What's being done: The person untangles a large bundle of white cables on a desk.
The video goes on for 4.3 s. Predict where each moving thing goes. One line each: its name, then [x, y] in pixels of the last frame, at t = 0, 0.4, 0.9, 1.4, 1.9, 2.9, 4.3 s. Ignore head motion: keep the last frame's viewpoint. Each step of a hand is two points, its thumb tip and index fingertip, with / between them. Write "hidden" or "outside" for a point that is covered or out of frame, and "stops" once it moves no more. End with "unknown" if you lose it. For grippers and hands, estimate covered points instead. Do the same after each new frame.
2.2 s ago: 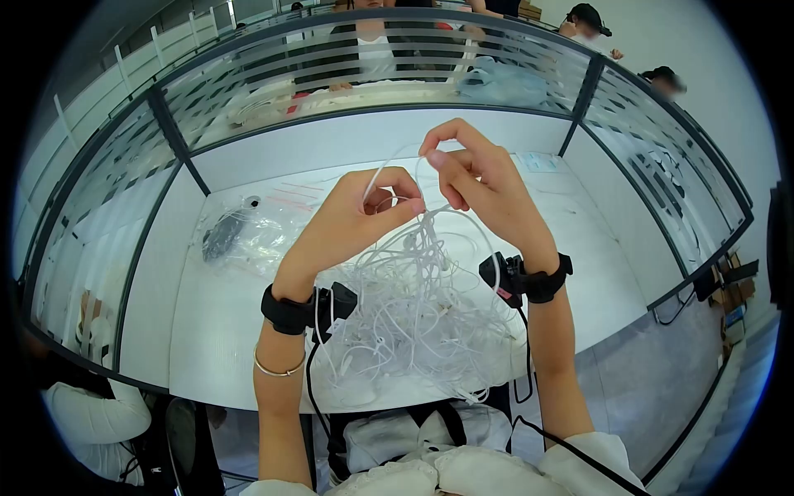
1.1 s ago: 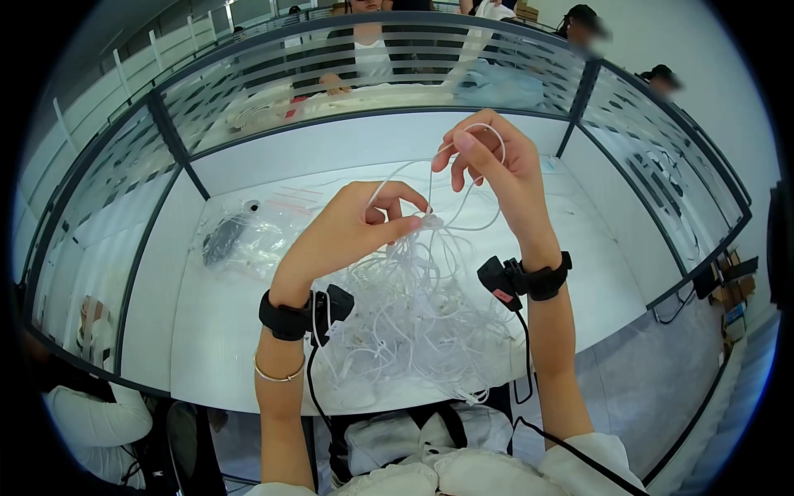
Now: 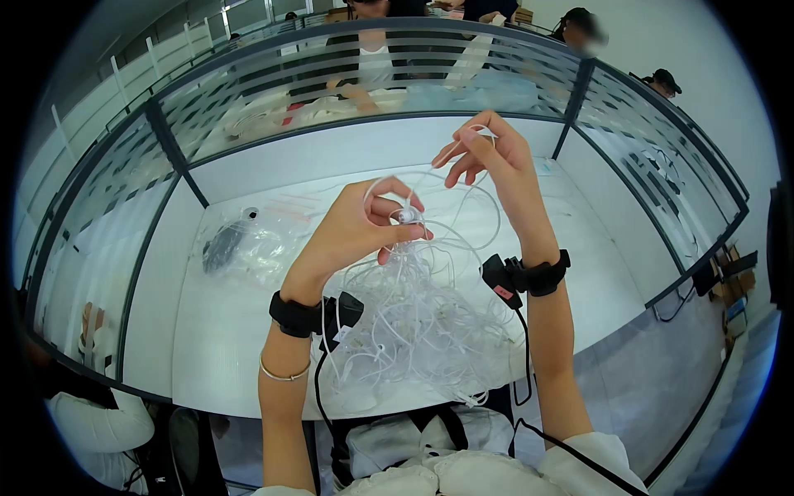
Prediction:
tangled bundle of white cables: [413, 316] [412, 317] [406, 317] [397, 320] [392, 317] [412, 312] [421, 319]
left hand: [425, 231]/[407, 222] [415, 230]/[398, 221] [309, 139]/[343, 167] [277, 140]/[322, 158] [156, 165]/[235, 133] [143, 170]/[179, 148] [404, 234]/[408, 228]
right hand: [468, 131]/[461, 140] [491, 121]/[481, 130] [509, 143]/[496, 147] [468, 261]/[461, 264] [427, 233]/[417, 224] [559, 137]/[527, 136] [427, 169]/[415, 185]

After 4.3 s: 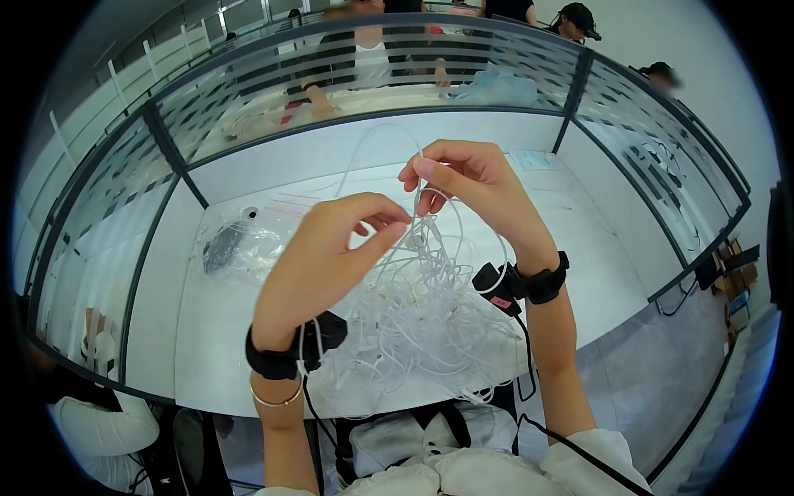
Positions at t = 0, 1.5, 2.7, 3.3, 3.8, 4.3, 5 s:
left hand: [401, 231]/[405, 225] [380, 256]/[372, 259] [374, 247]/[364, 252] [321, 238]/[322, 246] [337, 256]/[325, 237] [379, 248]/[371, 228] [282, 222]/[288, 241]
right hand: [423, 165]/[411, 181] [454, 205]/[446, 190] [435, 259]/[432, 259] [466, 227]/[467, 228] [447, 259]/[452, 256] [462, 225]/[471, 224] [477, 215]/[467, 203]

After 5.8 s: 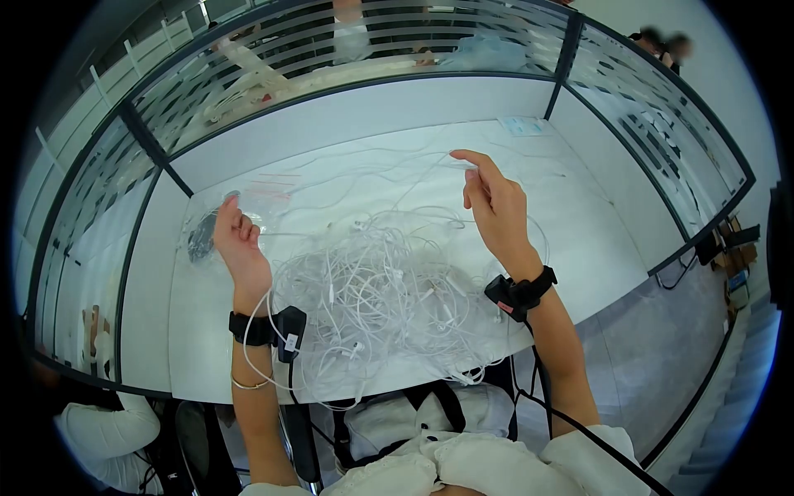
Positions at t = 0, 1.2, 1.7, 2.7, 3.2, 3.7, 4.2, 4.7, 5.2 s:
tangled bundle of white cables: [382, 304] [381, 311] [365, 315] [356, 310] [363, 310] [366, 309] [363, 312] [354, 315] [350, 300]
left hand: [231, 201]/[235, 199] [174, 140]/[213, 112] [184, 117]/[218, 99] [213, 119]/[243, 113] [212, 123]/[240, 121] [178, 137]/[182, 142] [170, 139]/[169, 87] [200, 131]/[231, 101] [267, 129]/[304, 137]
right hand: [471, 177]/[458, 157] [384, 217]/[375, 212] [369, 249]/[384, 243] [386, 210]/[381, 211] [389, 237]/[386, 235] [392, 220]/[401, 222] [424, 168]/[419, 168] outside outside

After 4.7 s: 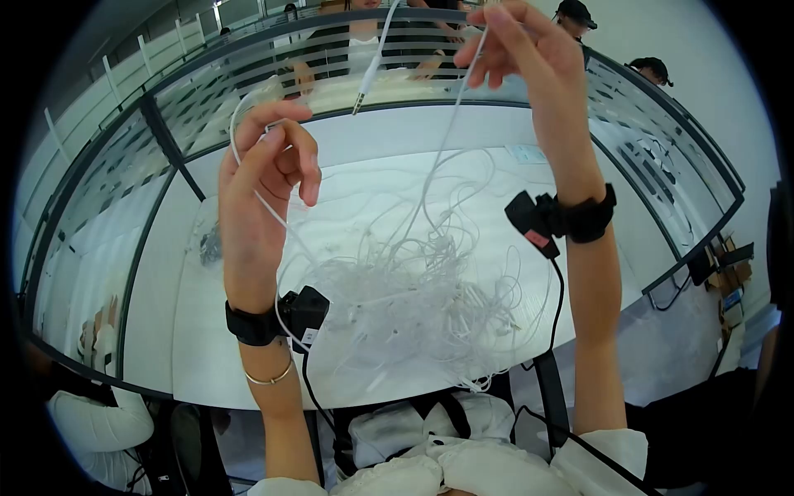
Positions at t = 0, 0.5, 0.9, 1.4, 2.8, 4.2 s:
tangled bundle of white cables: [407, 310] [406, 295] [413, 299] [413, 294] [381, 308] [398, 318]
left hand: [269, 131]/[302, 109] [332, 140]/[361, 152] [380, 209]/[365, 217] [381, 185]/[376, 195] [74, 215]/[88, 189] [414, 225]/[401, 216]
right hand: outside/[474, 9] outside [567, 35]/[526, 47] [608, 89]/[576, 96] [488, 252]/[500, 254] [444, 178]/[437, 233]

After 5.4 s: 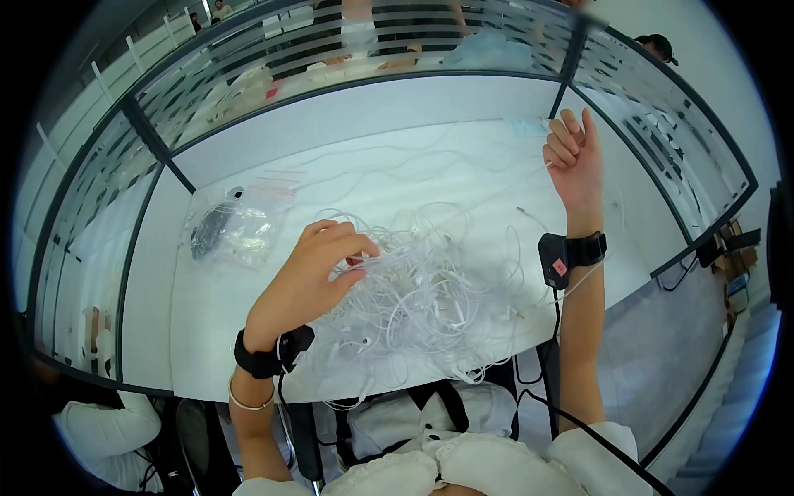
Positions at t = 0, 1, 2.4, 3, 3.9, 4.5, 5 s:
tangled bundle of white cables: [407, 300] [388, 300] [381, 309] [378, 309] [381, 306] [386, 301] [374, 301]
left hand: [358, 275]/[372, 258] [349, 283]/[364, 266] [372, 282]/[374, 271] [363, 271]/[360, 266] [345, 254]/[347, 246] [271, 227]/[280, 223] [198, 236]/[203, 230]
right hand: [586, 111]/[577, 132] [408, 246]/[411, 242] [397, 254]/[396, 249] [396, 260]/[390, 234] [434, 202]/[431, 206] [616, 140]/[608, 150] [548, 145]/[530, 158]

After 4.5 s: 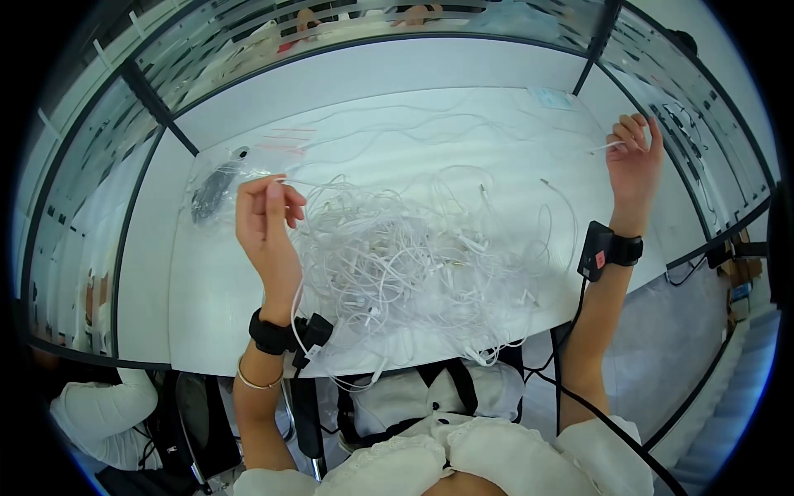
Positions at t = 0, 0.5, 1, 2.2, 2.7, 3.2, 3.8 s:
tangled bundle of white cables: [403, 270] [391, 270] [384, 271] [392, 276] [394, 276] [388, 267] [382, 269]
left hand: [274, 183]/[285, 179] [193, 196]/[199, 189] [199, 193]/[204, 188] [352, 209]/[355, 201] [360, 213]/[360, 212] [274, 175]/[284, 180] [206, 194]/[219, 193]
right hand: [652, 121]/[644, 130] [586, 114]/[565, 126] [443, 178]/[435, 186] [394, 209]/[374, 202] [398, 206]/[386, 193] [416, 195]/[406, 184] [442, 206]/[439, 208]

